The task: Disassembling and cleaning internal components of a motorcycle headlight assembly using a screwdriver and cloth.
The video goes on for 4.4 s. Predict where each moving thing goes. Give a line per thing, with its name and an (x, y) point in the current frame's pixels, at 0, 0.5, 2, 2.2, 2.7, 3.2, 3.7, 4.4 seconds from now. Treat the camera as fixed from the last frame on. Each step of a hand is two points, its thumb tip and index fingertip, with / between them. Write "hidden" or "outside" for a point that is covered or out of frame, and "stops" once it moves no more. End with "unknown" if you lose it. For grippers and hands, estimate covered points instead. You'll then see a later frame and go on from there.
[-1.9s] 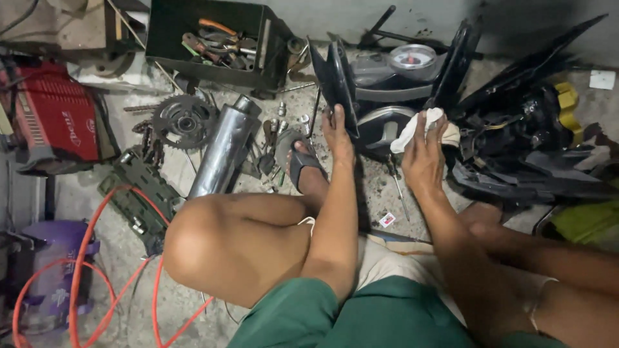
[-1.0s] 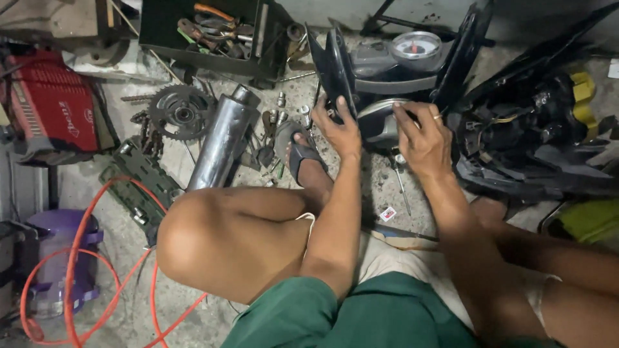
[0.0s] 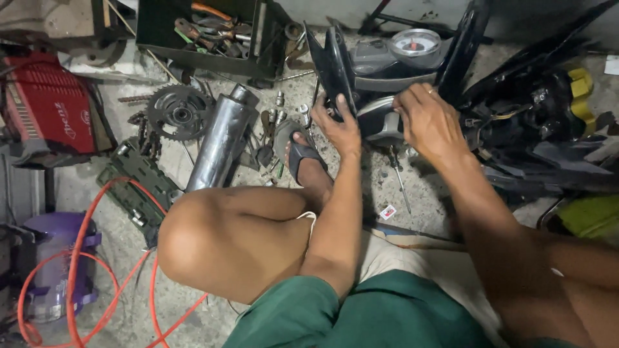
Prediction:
black motorcycle headlight assembly with speedometer: (395, 81) (395, 80) (389, 84) (389, 84) (387, 83) (389, 86) (384, 107) (391, 88)
left hand: (342, 98)/(325, 94) (342, 97)/(325, 93) (308, 110)/(311, 107) (304, 122)/(310, 117) (313, 118)/(321, 116) (311, 74)/(313, 77) (307, 88)/(312, 80) (310, 105)/(306, 94)
right hand: (400, 110)/(402, 110) (405, 111)/(397, 104) (401, 104)/(399, 104) (403, 103)/(400, 102) (386, 100)/(401, 63) (377, 109)/(404, 59) (384, 132)/(423, 109) (395, 141)/(437, 141)

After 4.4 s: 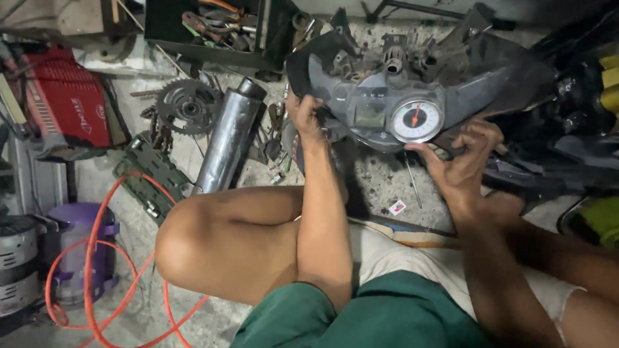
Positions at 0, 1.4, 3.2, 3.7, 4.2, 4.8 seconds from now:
black motorcycle headlight assembly with speedometer: (406, 87) (399, 93) (408, 95) (428, 101) (465, 102) (441, 87)
left hand: (319, 104)/(314, 91) (288, 97)/(302, 91) (284, 91)/(283, 95) (321, 161)/(330, 162) (324, 154)/(335, 167) (287, 85)/(310, 60)
right hand: (409, 145)/(456, 147) (516, 128)/(498, 102) (460, 150)/(477, 120) (477, 148)/(490, 111) (485, 149)/(501, 116) (412, 173)/(428, 171)

